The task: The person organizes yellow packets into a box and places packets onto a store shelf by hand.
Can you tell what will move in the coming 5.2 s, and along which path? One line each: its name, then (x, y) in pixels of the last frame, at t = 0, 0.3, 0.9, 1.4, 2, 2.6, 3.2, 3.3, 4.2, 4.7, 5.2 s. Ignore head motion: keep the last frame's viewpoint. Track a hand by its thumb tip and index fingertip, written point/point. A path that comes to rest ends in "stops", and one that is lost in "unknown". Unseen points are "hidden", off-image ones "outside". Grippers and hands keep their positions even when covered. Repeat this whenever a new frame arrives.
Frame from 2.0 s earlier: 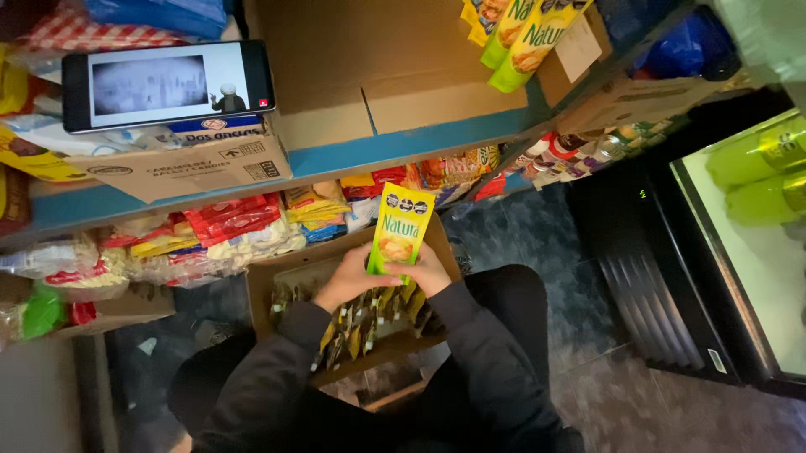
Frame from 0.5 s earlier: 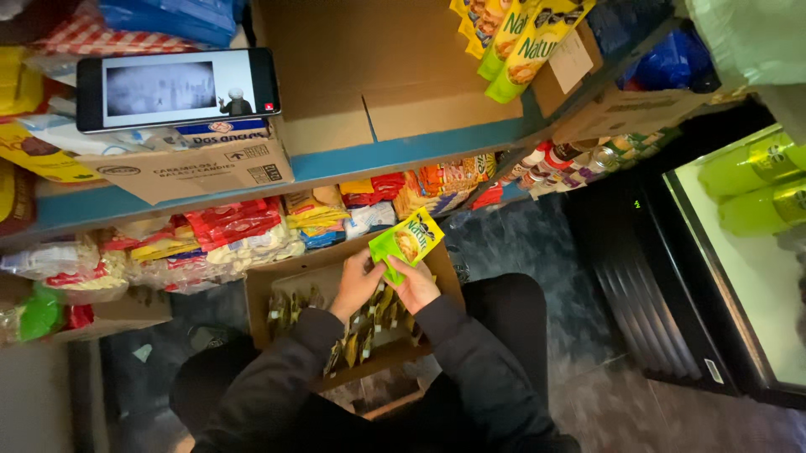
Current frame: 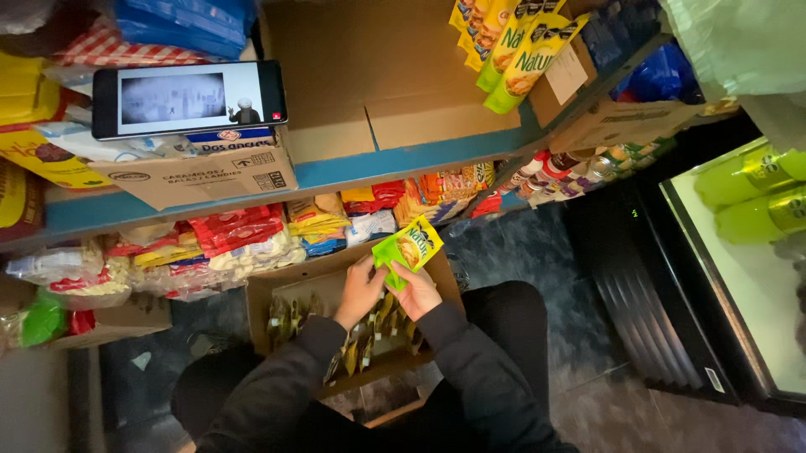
yellow-green Natura pouch: (407, 250) (407, 251) (412, 251) (417, 251) (430, 248) (513, 103) (516, 107) (519, 107) (520, 101) stops
left hand: (386, 263)/(386, 271) (377, 261)/(382, 273) (388, 271)/(387, 253) (394, 270)/(397, 265) (428, 289)/(411, 267) (509, 147)/(484, 125) (513, 121)/(492, 94) (511, 123)/(495, 101) (501, 113)/(488, 102) (503, 115)/(491, 85) (508, 120)/(491, 97)
right hand: (390, 262)/(393, 249) (389, 262)/(394, 249) (392, 263)/(398, 248) (385, 270)/(397, 246) (407, 268)/(414, 247) (488, 219)/(462, 205) (472, 221)/(455, 207) (471, 220)/(454, 207) (470, 225)/(462, 214) (468, 226)/(454, 209) (458, 225)/(452, 215)

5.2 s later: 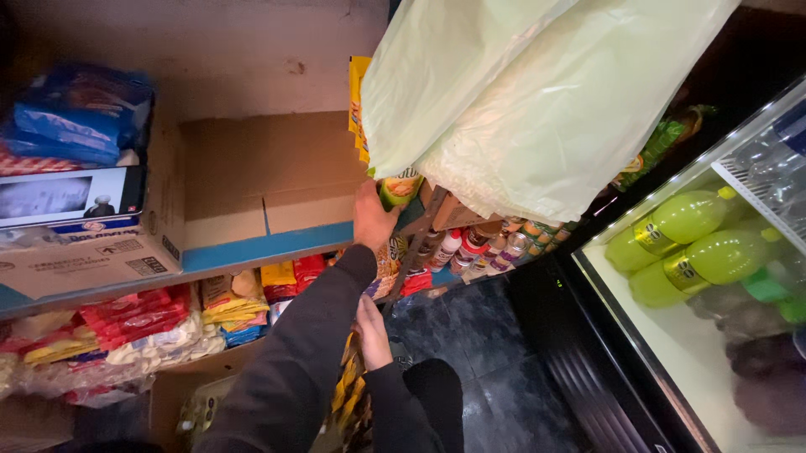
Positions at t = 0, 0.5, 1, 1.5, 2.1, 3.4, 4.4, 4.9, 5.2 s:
yellow-green Natura pouch: hidden hidden hidden hidden hidden hidden (283, 370) (326, 316) (333, 312)
left hand: (401, 204)/(384, 186) (403, 206)/(380, 183) (386, 212)/(368, 192) (305, 315)/(310, 305) (197, 396)/(195, 406) (192, 398)/(189, 407) (260, 324)/(259, 313) (280, 326)/(291, 305) (313, 340)/(312, 319)
right hand: (362, 302)/(366, 293) (360, 298)/(360, 288) (365, 296)/(352, 288) (343, 305)/(339, 304) (325, 316)/(325, 309) (314, 326)/(317, 316) (283, 409)/(278, 379) (308, 336)/(315, 314) (325, 320)/(322, 316)

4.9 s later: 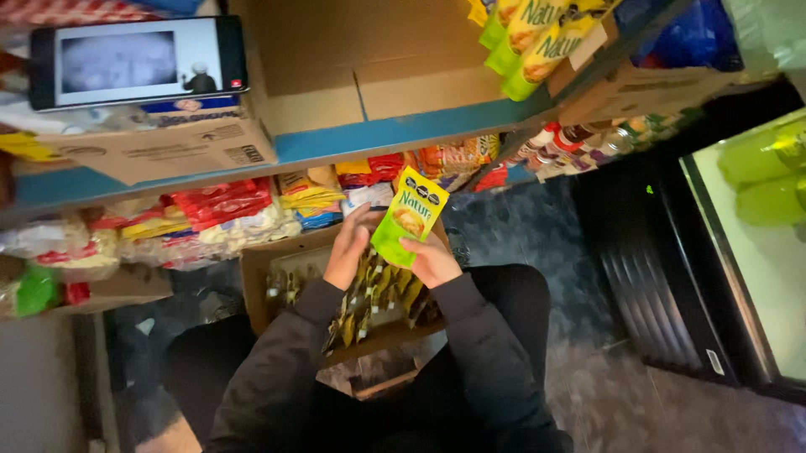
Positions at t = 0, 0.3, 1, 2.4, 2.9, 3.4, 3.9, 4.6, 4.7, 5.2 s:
yellow-green Natura pouch: (409, 218) (415, 213) (397, 224) (402, 223) (412, 220) (406, 232) (469, 137) (526, 76) (528, 77) (535, 80)
left hand: (368, 228)/(373, 203) (396, 241)/(392, 218) (380, 245)/(370, 221) (370, 240)/(372, 222) (397, 265)/(392, 230) (409, 271)/(396, 232) (469, 177)/(449, 147) (523, 100)/(501, 69) (526, 102)/(507, 68) (522, 102)/(505, 76)
right hand: (394, 238)/(394, 213) (408, 221)/(402, 215) (384, 238)/(386, 223) (383, 244)/(390, 221) (387, 247)/(398, 219) (401, 268)/(398, 238) (488, 205)/(461, 193) (481, 205)/(455, 193) (480, 206)/(457, 196) (473, 206)/(451, 198)

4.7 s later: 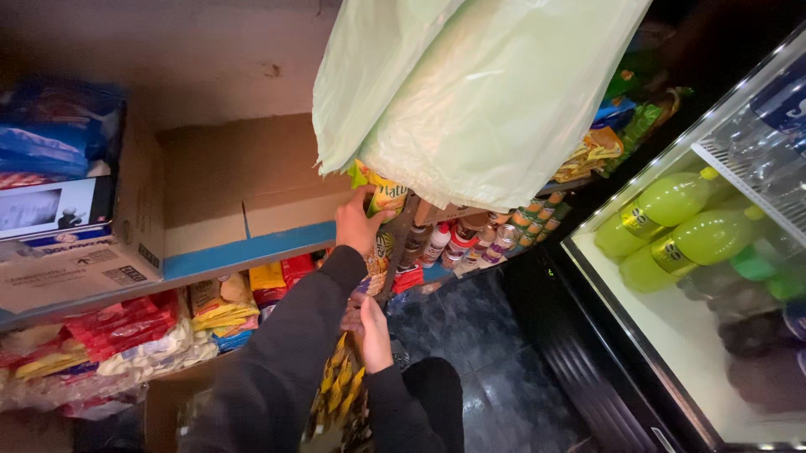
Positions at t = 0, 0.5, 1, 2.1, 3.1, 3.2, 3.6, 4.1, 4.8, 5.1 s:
left hand: (392, 211)/(374, 189) (386, 211)/(372, 194) (386, 208)/(360, 189) (376, 223)/(371, 209) (265, 358)/(260, 357) (256, 358)/(251, 355) (229, 365)/(228, 355) (187, 382)/(185, 363) (160, 385)/(154, 371) (193, 379)/(189, 370)
right hand: (369, 299)/(353, 293) (363, 300)/(347, 295) (360, 302)/(349, 300) (358, 302)/(344, 298) (313, 344)/(318, 333) (310, 353)/(315, 339) (307, 395)/(310, 381) (318, 411)/(319, 399) (327, 401)/(333, 408) (329, 391)/(332, 397)

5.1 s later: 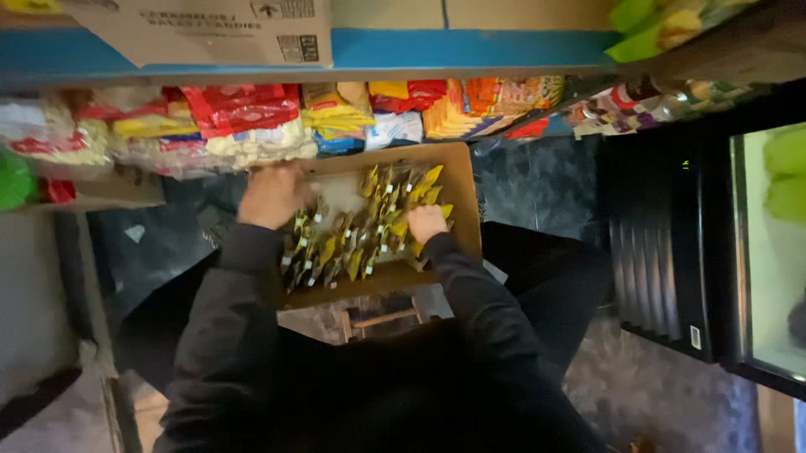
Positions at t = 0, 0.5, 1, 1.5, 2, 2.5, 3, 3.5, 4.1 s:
yellow CadaDía pouch: hidden (416, 232) (428, 201) (425, 169) (438, 168) (449, 167) (441, 175) stops
left hand: (312, 188)/(305, 176) (395, 255)/(400, 202) (418, 232)/(424, 203) (419, 200)/(417, 169) (409, 165)/(428, 172) (425, 186)/(425, 169) (410, 177)/(411, 194) (420, 196)/(414, 188) (418, 191)/(418, 178)
right hand: (416, 222)/(418, 227) (434, 215)/(430, 218) (418, 188)/(428, 170) (399, 208)/(408, 170) (413, 188)/(413, 168) (436, 171)/(428, 164) (419, 180)/(419, 171) stops

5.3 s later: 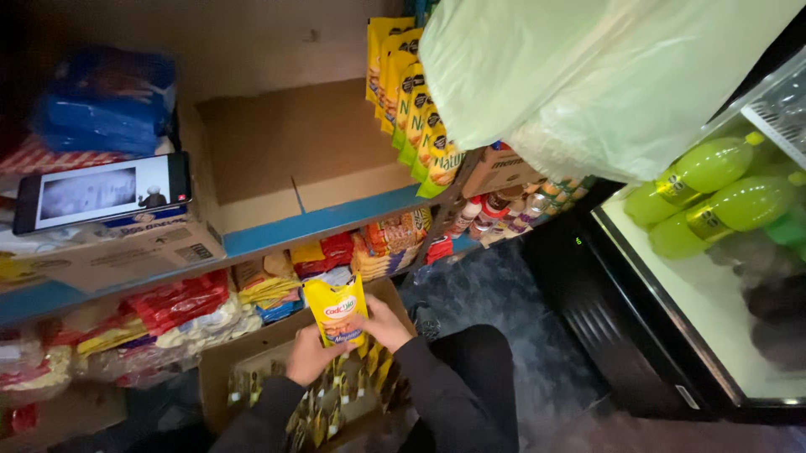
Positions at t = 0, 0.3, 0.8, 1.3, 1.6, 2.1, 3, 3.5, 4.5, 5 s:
yellow CadaDía pouch: (338, 311) (356, 262) (390, 156) (410, 163) (410, 163) (412, 181) stops
left hand: (354, 344)/(348, 325) (374, 292)/(362, 275) (401, 189)/(383, 166) (414, 193)/(397, 172) (413, 195)/(395, 167) (392, 226)/(378, 200) (306, 343)/(299, 348) (273, 346)/(270, 341) (295, 415)/(289, 428) (287, 407)/(284, 417)
right hand: (347, 315)/(346, 295) (413, 273)/(375, 278) (401, 270)/(362, 278) (400, 269)/(365, 281) (398, 271)/(364, 280) (386, 273)/(360, 283) (367, 304)/(369, 293) (353, 311)/(357, 296) stops

